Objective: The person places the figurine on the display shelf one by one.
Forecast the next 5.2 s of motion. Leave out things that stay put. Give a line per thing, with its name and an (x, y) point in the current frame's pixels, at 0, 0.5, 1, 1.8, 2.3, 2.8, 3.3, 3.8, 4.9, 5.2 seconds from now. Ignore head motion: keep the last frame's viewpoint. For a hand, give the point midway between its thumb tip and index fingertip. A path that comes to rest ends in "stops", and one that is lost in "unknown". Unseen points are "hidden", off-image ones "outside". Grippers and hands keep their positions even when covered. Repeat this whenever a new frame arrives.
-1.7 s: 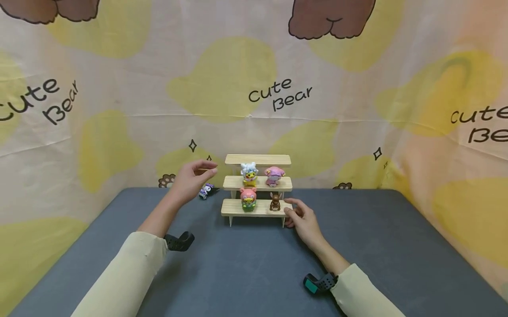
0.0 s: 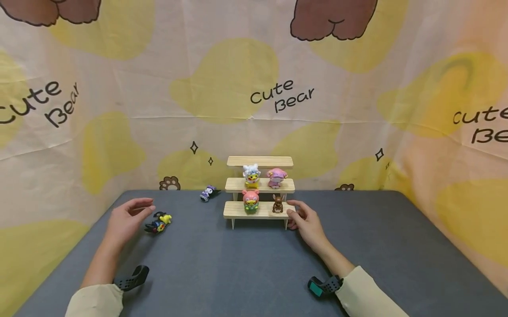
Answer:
yellow figurine with black and blue hood: (159, 223) (160, 219) (161, 220) (166, 215) (163, 214) (167, 213) (170, 212) (172, 210) (183, 212) (185, 214)
left hand: (151, 204) (163, 217) (165, 220) (167, 206) (166, 210) (168, 210) (168, 211) (170, 206) (182, 206) (187, 207)

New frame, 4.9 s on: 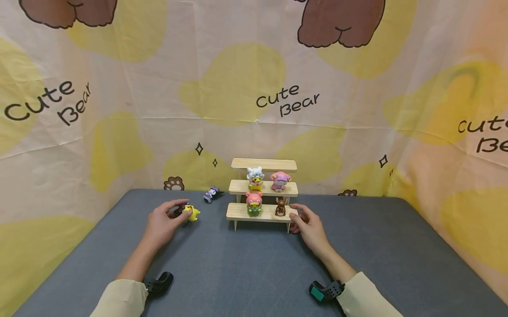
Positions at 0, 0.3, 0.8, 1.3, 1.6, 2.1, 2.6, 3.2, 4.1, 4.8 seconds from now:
yellow figurine with black and blue hood: (187, 212) (190, 214) (195, 219) (195, 218) (195, 216) (197, 217) (202, 208) (216, 186) (244, 152) (267, 141)
left hand: (186, 206) (191, 208) (201, 215) (200, 214) (198, 214) (200, 212) (204, 201) (218, 179) (245, 149) (268, 137)

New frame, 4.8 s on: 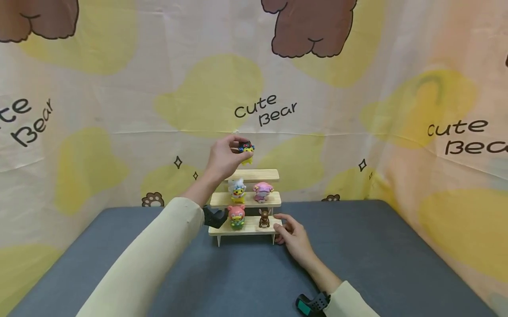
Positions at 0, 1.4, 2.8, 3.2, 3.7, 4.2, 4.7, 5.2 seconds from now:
yellow figurine with black and blue hood: (246, 152) (263, 166) stops
left hand: (247, 148) (264, 166) (231, 161) (212, 172) (197, 192) (193, 205) (191, 209) (193, 211)

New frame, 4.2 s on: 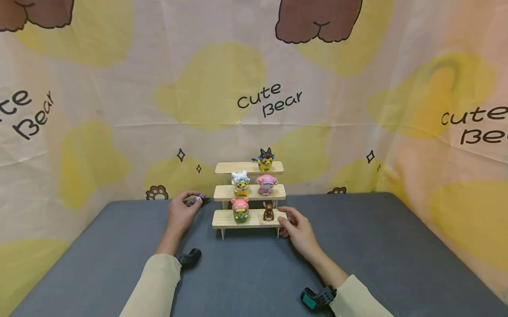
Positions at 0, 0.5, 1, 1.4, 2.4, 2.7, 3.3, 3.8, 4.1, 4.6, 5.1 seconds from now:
purple and black Kuromi figurine: (195, 201) (196, 202) (197, 204) (195, 202) (199, 203) (199, 204) (201, 203) (201, 203) (202, 202) (198, 200) (194, 188)

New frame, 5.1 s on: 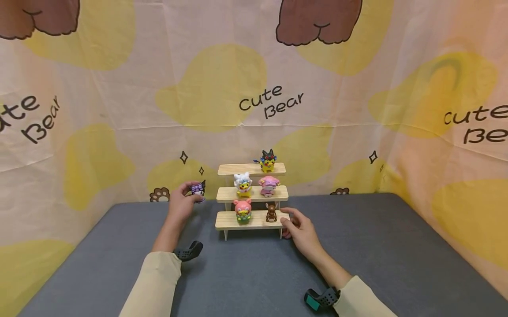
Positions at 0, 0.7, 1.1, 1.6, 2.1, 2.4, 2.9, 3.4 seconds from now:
purple and black Kuromi figurine: (197, 190) (206, 178) (216, 165) (228, 152) (236, 152) (241, 154) (244, 158) (243, 159)
left hand: (198, 190) (206, 177) (216, 165) (229, 152) (238, 152) (242, 154) stops

